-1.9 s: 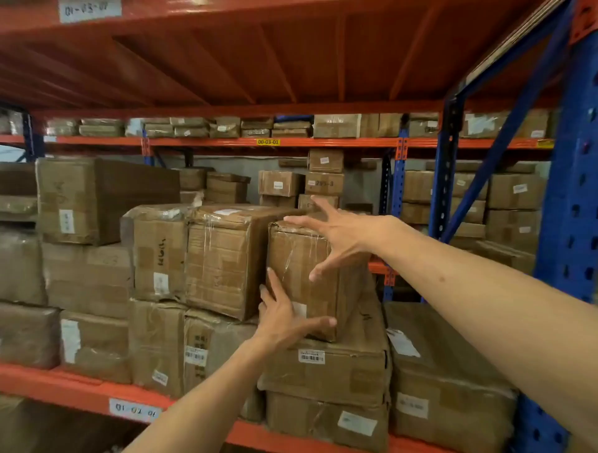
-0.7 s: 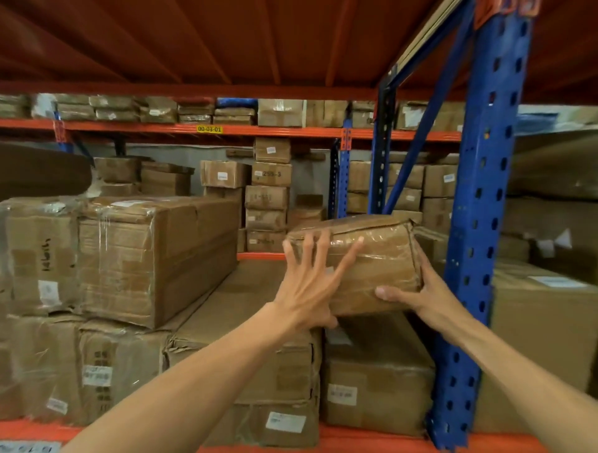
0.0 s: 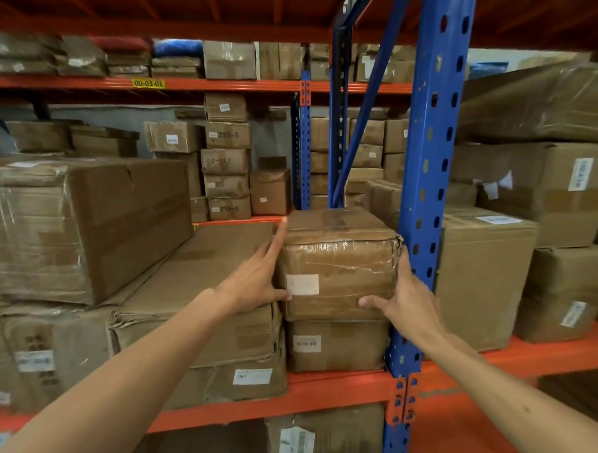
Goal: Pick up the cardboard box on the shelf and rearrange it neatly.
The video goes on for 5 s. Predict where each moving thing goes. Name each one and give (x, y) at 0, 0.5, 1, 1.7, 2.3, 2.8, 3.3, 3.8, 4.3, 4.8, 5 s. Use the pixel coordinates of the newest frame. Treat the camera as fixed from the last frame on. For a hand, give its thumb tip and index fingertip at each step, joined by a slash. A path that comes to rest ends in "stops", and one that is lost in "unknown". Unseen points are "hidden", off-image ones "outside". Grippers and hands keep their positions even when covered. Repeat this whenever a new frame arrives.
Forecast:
worn cardboard box with faint handwriting: (79, 229) (79, 229) (79, 229) (79, 229) (92, 225) (209, 215) (222, 245) (248, 194) (353, 204) (343, 203) (349, 199)
left hand: (293, 299)/(285, 216) (303, 293)/(299, 230) (305, 282)/(307, 225) (76, 275)/outside (102, 279)/outside (159, 287)/(122, 189) (166, 259)/(98, 192) (189, 212)/(143, 140) (321, 212)/(275, 157) (337, 220)/(279, 184) (333, 218)/(276, 183)
right hand: (353, 298)/(401, 240) (362, 303)/(360, 238) (349, 278)/(347, 234) (87, 215)/(89, 145) (17, 205)/(30, 159) (179, 215)/(216, 174) (222, 232)/(258, 215) (242, 179)/(277, 172) (372, 180)/(383, 190) (369, 216)/(401, 217) (373, 220)/(406, 218)

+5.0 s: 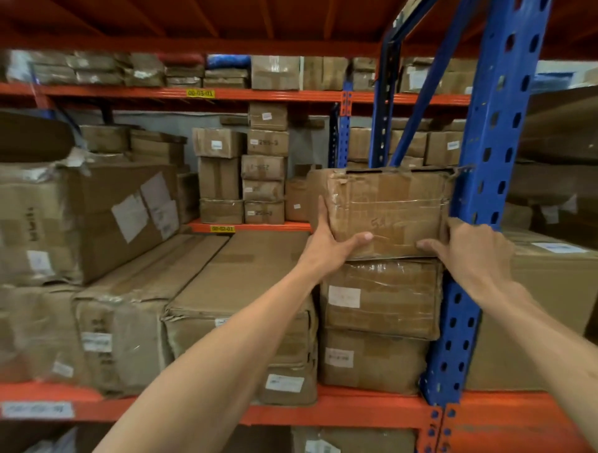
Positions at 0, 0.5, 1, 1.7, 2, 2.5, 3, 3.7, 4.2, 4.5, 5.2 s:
cardboard box marked 'lebih': (75, 222) (75, 222) (75, 222) (75, 222) (75, 222) outside (47, 208) (121, 234) (229, 236) (260, 252) (268, 256)
left hand: (378, 234)/(321, 195) (363, 240)/(329, 209) (197, 200)/(149, 175) (49, 262)/outside (82, 254)/outside (81, 247)/outside (117, 259)/(72, 184) (115, 256)/(101, 197) (205, 250)/(181, 196) (238, 278)/(209, 219) (238, 259)/(231, 219)
right hand: (418, 239)/(454, 239) (408, 212)/(432, 193) (278, 221)/(299, 172) (25, 235)/(44, 165) (26, 238)/(6, 166) (59, 228)/(10, 176) (102, 233)/(109, 171) (152, 262)/(188, 202) (244, 247)/(257, 211) (278, 262)/(295, 229) (266, 264)/(266, 216)

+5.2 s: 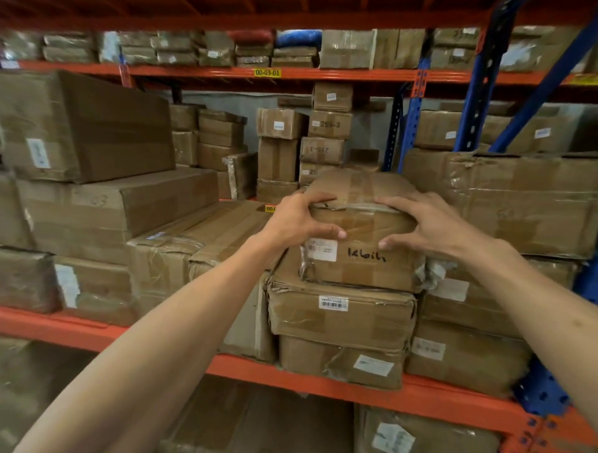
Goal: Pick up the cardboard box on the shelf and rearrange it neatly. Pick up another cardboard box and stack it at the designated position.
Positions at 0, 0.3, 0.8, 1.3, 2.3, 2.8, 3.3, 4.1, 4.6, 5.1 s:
cardboard box marked 'lebih': (363, 238) (363, 244) (338, 233) stops
cardboard box marked '5472': (75, 126) (75, 126) (75, 126) (75, 126) (58, 125) (54, 121) (114, 119) (231, 204) (226, 206) (231, 215)
left hand: (351, 237)/(336, 197) (348, 235)/(334, 200) (335, 237)/(313, 178) (164, 210)/(129, 166) (73, 167)/outside (83, 169)/outside (121, 179)/(70, 99) (208, 242)/(216, 181) (203, 171)/(184, 153) (207, 175)/(214, 183)
right hand: (376, 245)/(373, 196) (378, 244)/(378, 198) (356, 236)/(369, 185) (202, 194)/(222, 161) (1, 105)/(42, 62) (22, 103)/(54, 71) (121, 117)/(154, 94) (244, 230)/(260, 222) (265, 155)/(288, 167) (274, 178)/(307, 171)

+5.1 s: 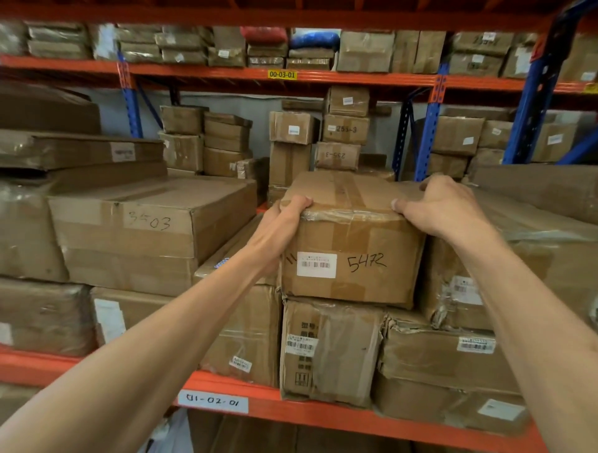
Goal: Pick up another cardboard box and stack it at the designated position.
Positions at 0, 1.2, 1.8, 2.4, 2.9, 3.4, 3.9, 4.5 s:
cardboard box marked '5472': (350, 245) (314, 237) stops
thin flat taped cardboard box: (75, 151) (75, 151) (76, 157) (98, 160) (152, 133) (176, 146) (203, 132) (405, 149)
left hand: (310, 196)/(301, 202) (129, 152)/(118, 140) outside outside (60, 90)/(40, 69) (147, 129)/(54, 63) (196, 181)/(155, 128) (368, 178)/(350, 141)
right hand: (392, 199)/(423, 190) (189, 186)/(223, 154) outside/(69, 134) (44, 141)/(50, 148) (127, 142)/(125, 143) (164, 119)/(185, 122) (148, 87)/(168, 88) (433, 112)/(467, 131)

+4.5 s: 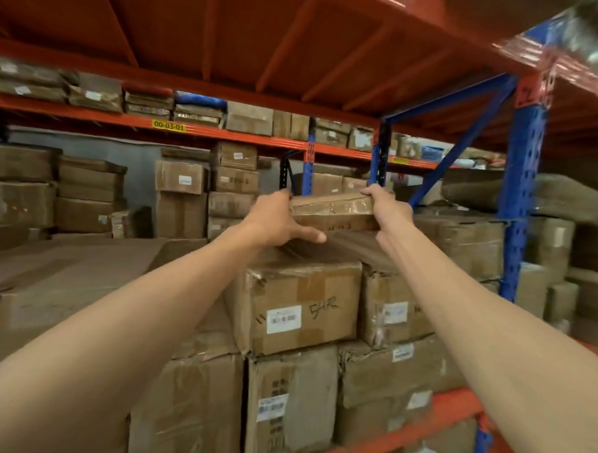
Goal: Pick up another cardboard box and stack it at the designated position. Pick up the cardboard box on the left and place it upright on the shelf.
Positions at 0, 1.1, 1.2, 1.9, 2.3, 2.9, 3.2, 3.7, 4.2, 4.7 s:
thin flat taped cardboard box: (335, 212) (418, 243) (417, 243) (354, 238) stops
left hand: (325, 239)/(297, 207) (405, 249)/(375, 251) (406, 251)/(375, 255) (237, 224)/(197, 195) outside outside outside outside outside outside
right hand: (356, 189)/(372, 200) (436, 236)/(442, 234) (435, 235)/(443, 234) (294, 191)/(322, 180) outside/(20, 186) outside outside outside outside outside/(47, 117)

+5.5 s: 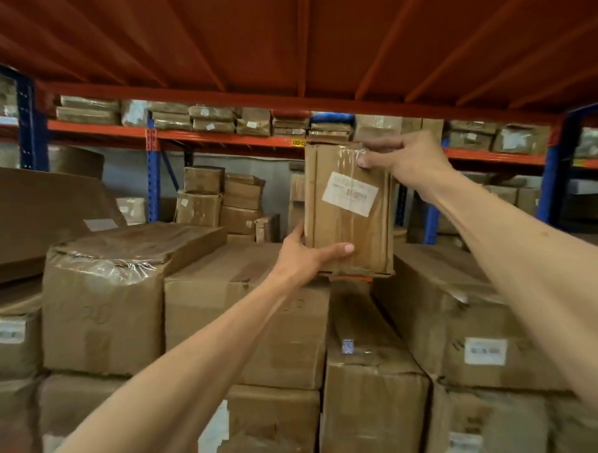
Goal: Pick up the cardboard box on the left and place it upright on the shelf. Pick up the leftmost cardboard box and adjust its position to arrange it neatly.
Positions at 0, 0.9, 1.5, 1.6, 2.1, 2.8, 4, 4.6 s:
cardboard box with slanted barcode label: (349, 209) (386, 241) (377, 274) (372, 275) (379, 291) (371, 284) hidden hidden
long cardboard box with two small labels: (51, 217) (51, 217) (51, 217) (51, 217) (51, 217) (51, 217) (51, 217) outside
left hand: (353, 250)/(318, 225) (382, 203)/(357, 201) (358, 250)/(345, 247) (350, 254)/(343, 256) (361, 308)/(388, 219) (341, 315)/(330, 223) outside outside
right hand: (357, 160)/(363, 142) (404, 201)/(418, 175) (375, 221)/(377, 192) (368, 223)/(371, 197) (386, 276)/(400, 225) (372, 270)/(386, 221) outside outside

